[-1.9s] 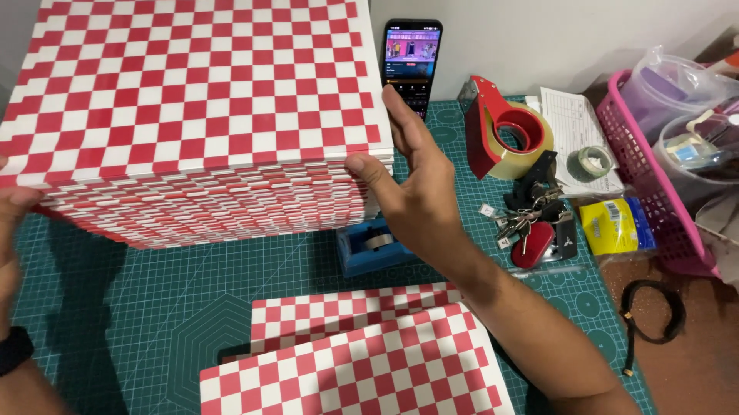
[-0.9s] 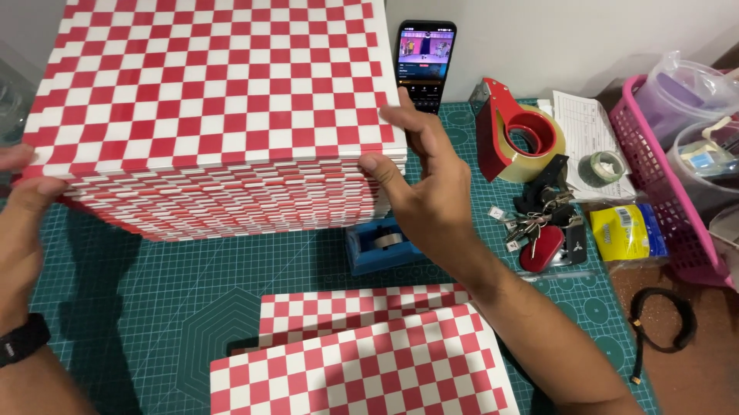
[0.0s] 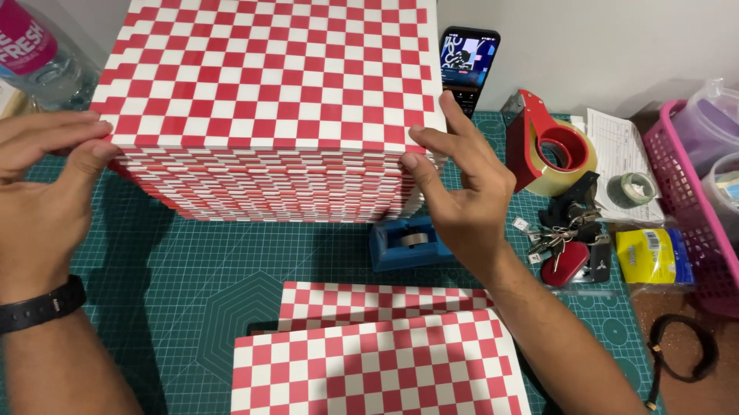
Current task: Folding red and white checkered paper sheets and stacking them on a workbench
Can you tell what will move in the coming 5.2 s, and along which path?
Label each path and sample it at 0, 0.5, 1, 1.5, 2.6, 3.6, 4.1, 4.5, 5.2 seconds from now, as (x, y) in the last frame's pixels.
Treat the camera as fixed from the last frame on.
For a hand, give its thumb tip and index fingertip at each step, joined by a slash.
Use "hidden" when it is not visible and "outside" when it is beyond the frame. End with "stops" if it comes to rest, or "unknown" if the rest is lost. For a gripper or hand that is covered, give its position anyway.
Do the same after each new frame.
red and white checkered paper sheets: (376, 369) (376, 369) (376, 369) (376, 369) (376, 369) (376, 369) (376, 369) (376, 369) outside
left hand: (114, 146)/(95, 120) (112, 142)/(94, 119) (110, 143)/(91, 120) (106, 138)/(89, 120) (112, 144)/(96, 119) (81, 121)/(68, 98) (2, 119)/(7, 98) (105, 153)/(122, 162) (472, 350)/(477, 315)
right hand: (415, 169)/(421, 131) (419, 167)/(425, 129) (421, 169)/(426, 126) (424, 168)/(445, 113) (437, 160)/(443, 130) (467, 127)/(469, 99) (558, 170)/(570, 211) unknown

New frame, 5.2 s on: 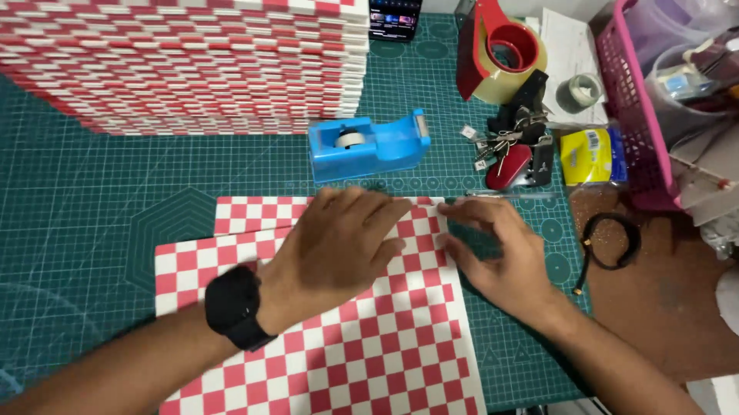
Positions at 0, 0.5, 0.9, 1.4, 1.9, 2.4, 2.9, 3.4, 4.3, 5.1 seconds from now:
red and white checkered paper sheets: (323, 329) (321, 300) (315, 295) (314, 291) (311, 292) (312, 293) (313, 293) (316, 262) (313, 278) (312, 277)
left hand: (399, 237)/(406, 205) (390, 225)/(387, 230) (380, 214)/(374, 235) (389, 222)/(385, 233) (392, 223)/(391, 231) (391, 222)/(388, 235) (387, 234)/(391, 234) (411, 245)/(387, 240) (381, 257)/(388, 244) (381, 232)/(387, 237)
right hand: (444, 241)/(457, 209) (456, 248)/(463, 228) (456, 253)/(472, 226) (443, 256)/(467, 221) (450, 250)/(467, 226) (456, 248)/(467, 231) (456, 250)/(478, 222) (453, 240)/(477, 213) (438, 243)/(459, 222) (435, 245)/(458, 202)

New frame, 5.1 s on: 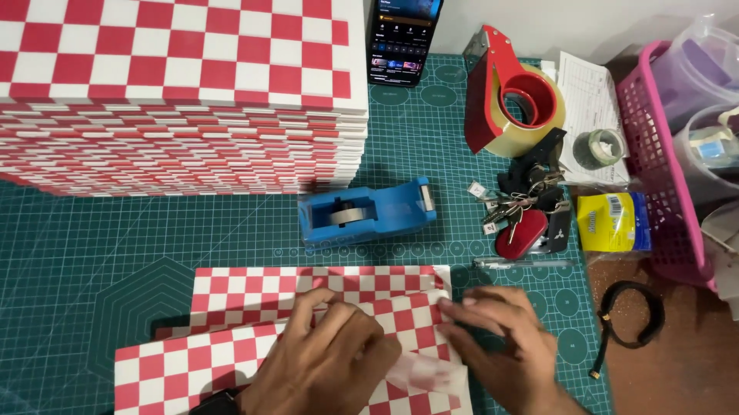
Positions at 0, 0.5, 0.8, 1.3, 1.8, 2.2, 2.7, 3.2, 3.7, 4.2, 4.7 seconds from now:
red and white checkered paper sheets: (300, 369) (300, 372) (299, 374) (300, 377) (300, 373) (302, 370) (301, 369) (300, 371) (299, 374) (309, 372) (323, 366)
left hand: (378, 346)/(385, 349) (383, 360)/(395, 350) (379, 336)/(375, 356) (370, 334)/(386, 347) (367, 341)/(387, 348) (378, 339)/(383, 351) (384, 343)/(389, 350) (380, 341)/(389, 353) (383, 350)/(389, 336) (397, 352)/(395, 345) (376, 329)/(395, 351)
right hand: (439, 336)/(468, 298) (446, 331)/(469, 295) (442, 334)/(468, 302) (445, 332)/(470, 296) (454, 328)/(480, 299) (462, 343)/(492, 328) (455, 345)/(480, 334) (448, 345)/(472, 331) (448, 325)/(471, 296) (451, 330)/(479, 304) (455, 329)/(479, 303)

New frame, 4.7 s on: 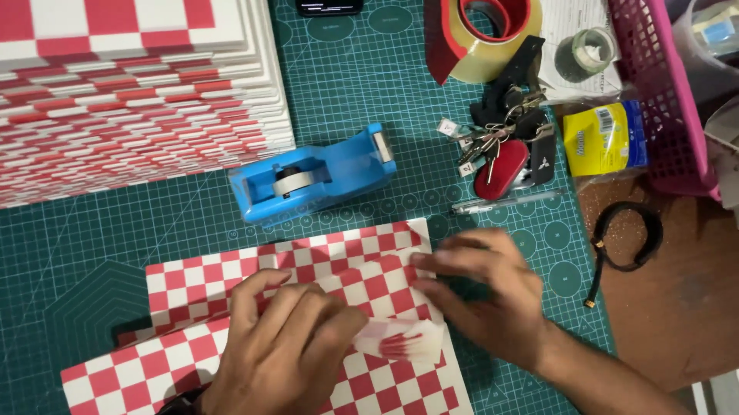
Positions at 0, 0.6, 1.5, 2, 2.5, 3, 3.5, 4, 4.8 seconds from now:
red and white checkered paper sheets: (271, 361) (269, 358) (268, 356) (264, 362) (262, 366) (263, 369) (259, 368) (255, 360) (247, 363)
left hand: (326, 312)/(351, 331) (332, 311)/(351, 324) (338, 323)/(345, 321) (340, 316)/(352, 326) (339, 327)/(348, 328) (340, 314)/(345, 332) (339, 332)/(348, 330) (373, 362)/(345, 330) (319, 318)/(331, 331)
right hand: (425, 291)/(445, 261) (412, 296)/(433, 271) (410, 294)/(434, 264) (413, 287)/(432, 269) (428, 294)/(446, 259) (426, 293)/(448, 260) (432, 294)/(451, 269) (423, 313)/(449, 281) (419, 288)/(438, 248)

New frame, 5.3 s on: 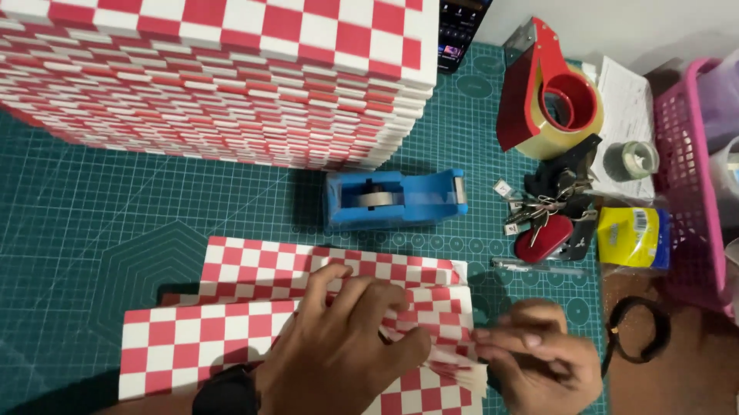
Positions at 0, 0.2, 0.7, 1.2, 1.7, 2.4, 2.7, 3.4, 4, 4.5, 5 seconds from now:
left hand: (404, 327)/(411, 340) (404, 327)/(405, 341) (400, 328)/(402, 349) (405, 329)/(396, 357) (399, 330)/(413, 346) (397, 332)/(412, 345) (404, 332)/(402, 354) (405, 335)/(406, 350) (403, 337)/(419, 346) (402, 349)/(416, 350) (411, 362)/(400, 347)
right hand: (481, 351)/(526, 335) (491, 359)/(528, 340) (465, 335)/(498, 313) (461, 329)/(491, 295) (480, 338)/(507, 311) (486, 337)/(504, 315) (464, 334)/(489, 315) (481, 353)/(506, 340) (487, 352)/(519, 338) (467, 350)/(508, 336) (464, 330)/(490, 297)

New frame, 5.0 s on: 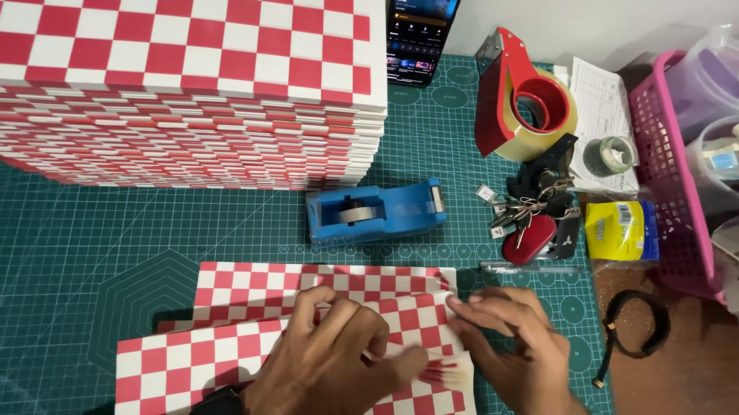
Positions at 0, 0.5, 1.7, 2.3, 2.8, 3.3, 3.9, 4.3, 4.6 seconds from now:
left hand: (398, 367)/(386, 354) (397, 353)/(405, 341) (392, 344)/(394, 359) (418, 370)/(400, 353) (393, 353)/(401, 348) (411, 360)/(393, 357) outside/(401, 353) (409, 363)/(392, 359) (397, 364)/(396, 354)
right hand: (452, 333)/(473, 298) (461, 358)/(487, 344) (444, 336)/(461, 317) (455, 330)/(470, 302) (465, 351)/(483, 346) (454, 325)/(467, 304) (471, 347)/(487, 334) (449, 329)/(468, 302) (467, 352)/(489, 335)

